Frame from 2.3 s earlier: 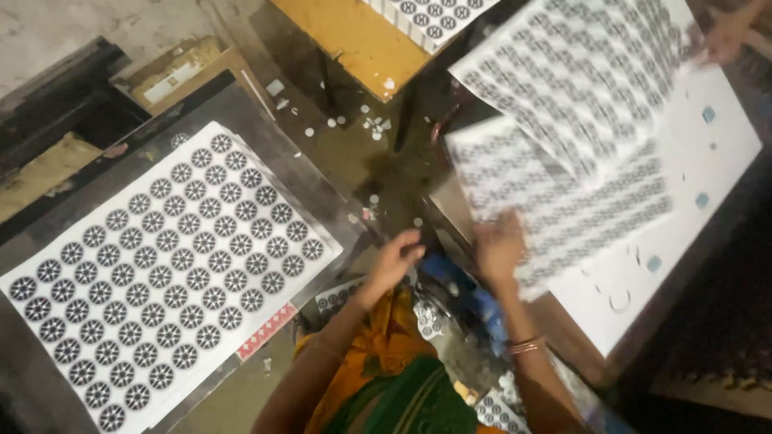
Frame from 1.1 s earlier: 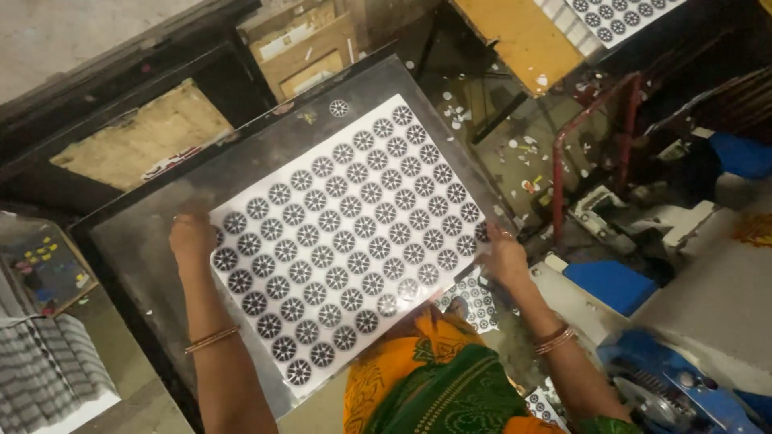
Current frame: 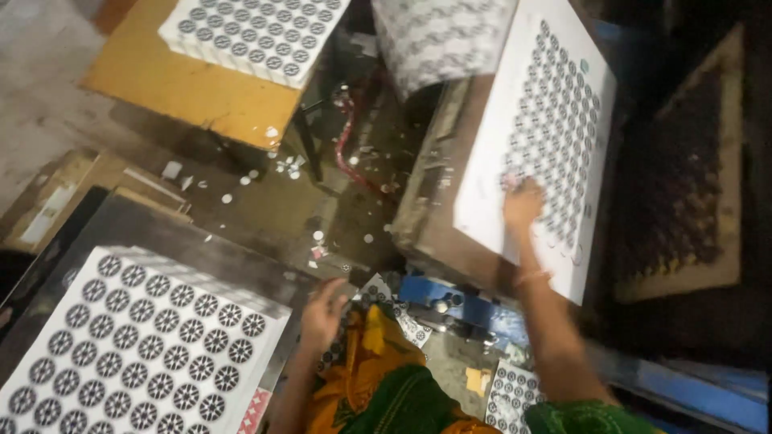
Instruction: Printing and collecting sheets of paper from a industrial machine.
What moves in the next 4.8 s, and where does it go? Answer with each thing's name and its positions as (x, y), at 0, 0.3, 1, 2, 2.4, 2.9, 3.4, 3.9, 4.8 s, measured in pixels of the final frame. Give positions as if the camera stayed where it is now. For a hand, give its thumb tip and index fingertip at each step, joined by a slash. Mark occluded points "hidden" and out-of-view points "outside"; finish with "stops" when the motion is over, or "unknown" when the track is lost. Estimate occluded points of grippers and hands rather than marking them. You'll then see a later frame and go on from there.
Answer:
white sheet printed with black wheels: (555, 145) (372, 229) outside (129, 374) (129, 374) (129, 374) hidden hidden hidden
white sheet printed with black wheels: (440, 36) (440, 36) (440, 36) (440, 36) (440, 36) (328, 251) outside outside (155, 334)
left hand: (342, 298)/(340, 280) (301, 275)/(292, 271) outside (185, 351)/(166, 342) (304, 316)/(301, 299) (241, 304)/(223, 309) outside outside (311, 307)/(306, 286)
right hand: (511, 187)/(531, 181) (314, 319)/(322, 280) (227, 402)/(210, 353) (470, 294)/(460, 292) (578, 176)/(576, 176) (319, 331)/(317, 302) (221, 405)/(203, 376) (281, 354)/(262, 313) (679, 187)/(662, 187)

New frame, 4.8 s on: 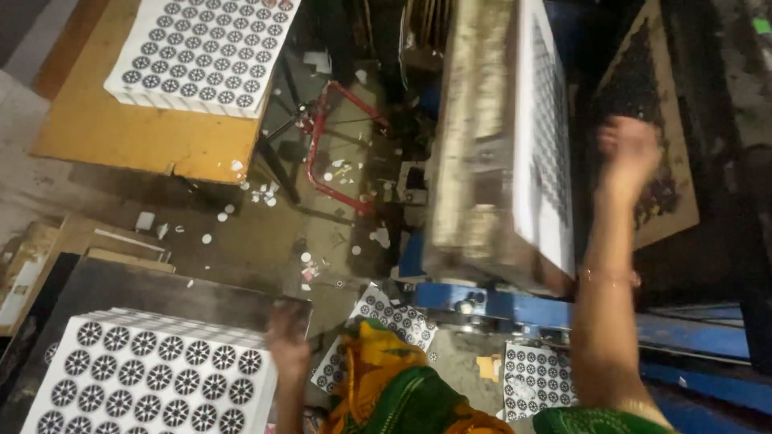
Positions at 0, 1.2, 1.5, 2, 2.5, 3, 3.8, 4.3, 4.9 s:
white sheet printed with black wheels: (549, 145) outside outside outside outside stops
left hand: (306, 323)/(297, 304) outside outside outside outside outside (189, 411)/(162, 400) outside (256, 380)/(241, 371)
right hand: (619, 134)/(606, 138) (248, 401)/(218, 355) (286, 359)/(262, 320) outside (76, 400)/(65, 355) outside/(119, 414) (231, 324)/(241, 291) (237, 332)/(244, 300) (575, 194)/(565, 215)

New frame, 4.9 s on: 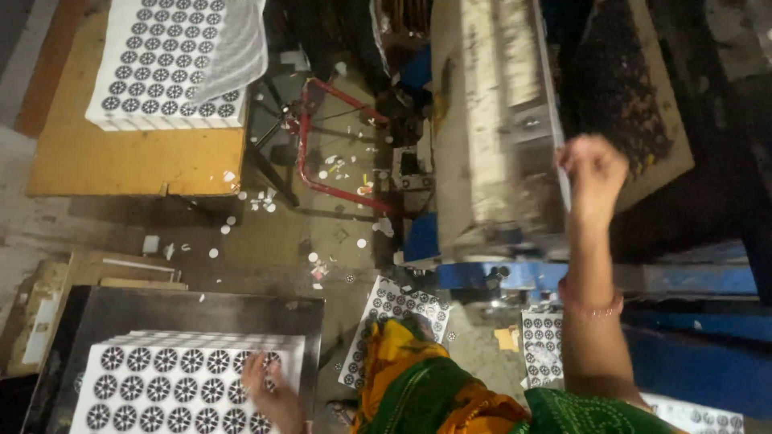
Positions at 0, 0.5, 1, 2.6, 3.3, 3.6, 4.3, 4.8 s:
white sheet printed with black wheels: hidden (357, 212) outside outside outside hidden hidden hidden
white sheet printed with black wheels: (232, 51) (232, 51) hidden hidden (208, 355) outside outside outside
left hand: (280, 365)/(264, 358) (340, 267)/(343, 264) outside (334, 293)/(326, 281) outside outside outside (281, 321)/(268, 311)
right hand: (577, 142)/(569, 165) (348, 289)/(340, 258) (240, 394)/(223, 377) (549, 88)/(548, 84) (298, 363)/(281, 350) (255, 422)/(231, 401) (292, 351)/(266, 315) (556, 164)/(546, 166)

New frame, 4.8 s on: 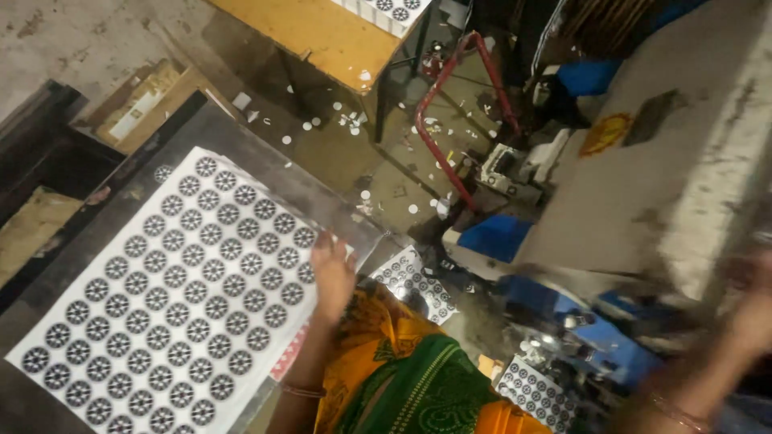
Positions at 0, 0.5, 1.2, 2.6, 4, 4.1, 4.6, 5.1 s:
white sheet printed with black wheels: hidden (558, 177) (150, 343) (189, 297) hidden hidden hidden hidden
white sheet printed with black wheels: hidden (592, 62) hidden hidden (201, 306) (214, 299) (193, 309) (193, 309)
left hand: (350, 254)/(345, 238) (441, 237)/(434, 222) (80, 406)/(80, 400) (399, 249)/(396, 232) (54, 347)/(26, 341) (60, 333)/(55, 329) (128, 292)/(112, 284) (404, 253)/(400, 236)
right hand: (682, 263)/(668, 260) (491, 221)/(508, 198) (290, 321)/(285, 288) unknown

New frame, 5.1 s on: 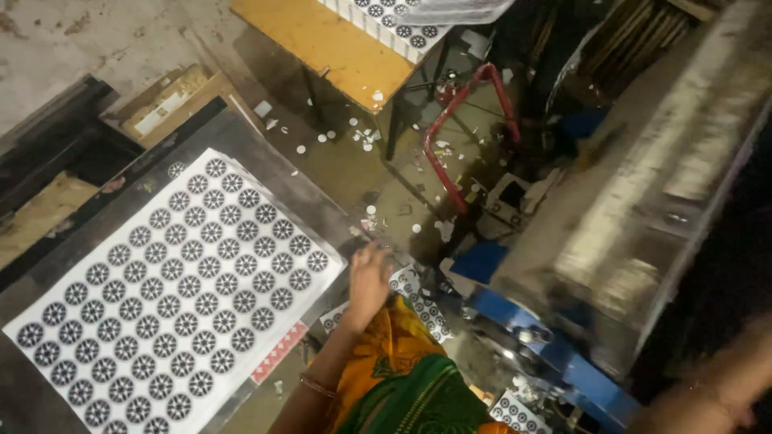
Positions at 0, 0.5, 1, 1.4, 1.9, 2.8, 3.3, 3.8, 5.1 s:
white sheet printed with black wheels: hidden (464, 213) (169, 303) (206, 285) (182, 289) (182, 289) (182, 289) hidden hidden
white sheet printed with black wheels: (456, 12) (456, 12) hidden hidden hidden (540, 194) (202, 281) (163, 309) (175, 276)
white sheet printed with black wheels: hidden hidden hidden hidden hidden (590, 89) (590, 89) hidden (657, 146)
left hand: (389, 266)/(388, 249) (387, 231)/(386, 230) (74, 362)/(75, 359) (68, 304)/(52, 300) (119, 270)/(98, 265) (424, 244)/(424, 234) (127, 329)/(122, 325) (60, 320)/(35, 318) (411, 241)/(409, 224)

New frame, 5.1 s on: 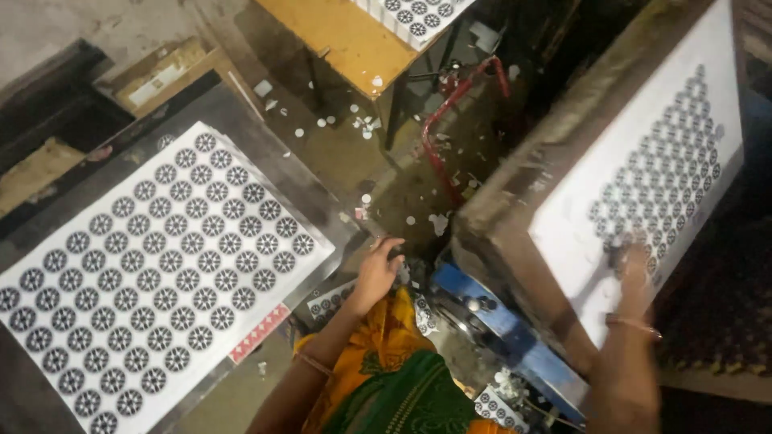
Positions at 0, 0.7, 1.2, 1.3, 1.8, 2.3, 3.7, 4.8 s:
white sheet printed with black wheels: (661, 181) (158, 277) (170, 287) (180, 280) (162, 281) (162, 281) hidden hidden
white sheet printed with black wheels: hidden (553, 237) hidden hidden hidden hidden (144, 295) (247, 210)
left hand: (402, 257)/(401, 239) (74, 346)/(74, 337) (38, 290)/(25, 284) (41, 280)/(33, 280) (105, 264)/(71, 264) (370, 261)/(370, 242) (40, 299)/(22, 294) (337, 243)/(342, 220)
right hand: (655, 237)/(659, 228) (278, 296)/(270, 277) (312, 283)/(313, 229) (311, 280)/(316, 232) (349, 290)/(359, 264) (765, 261)/(743, 270) (309, 281)/(306, 232) (750, 303)/(728, 294)

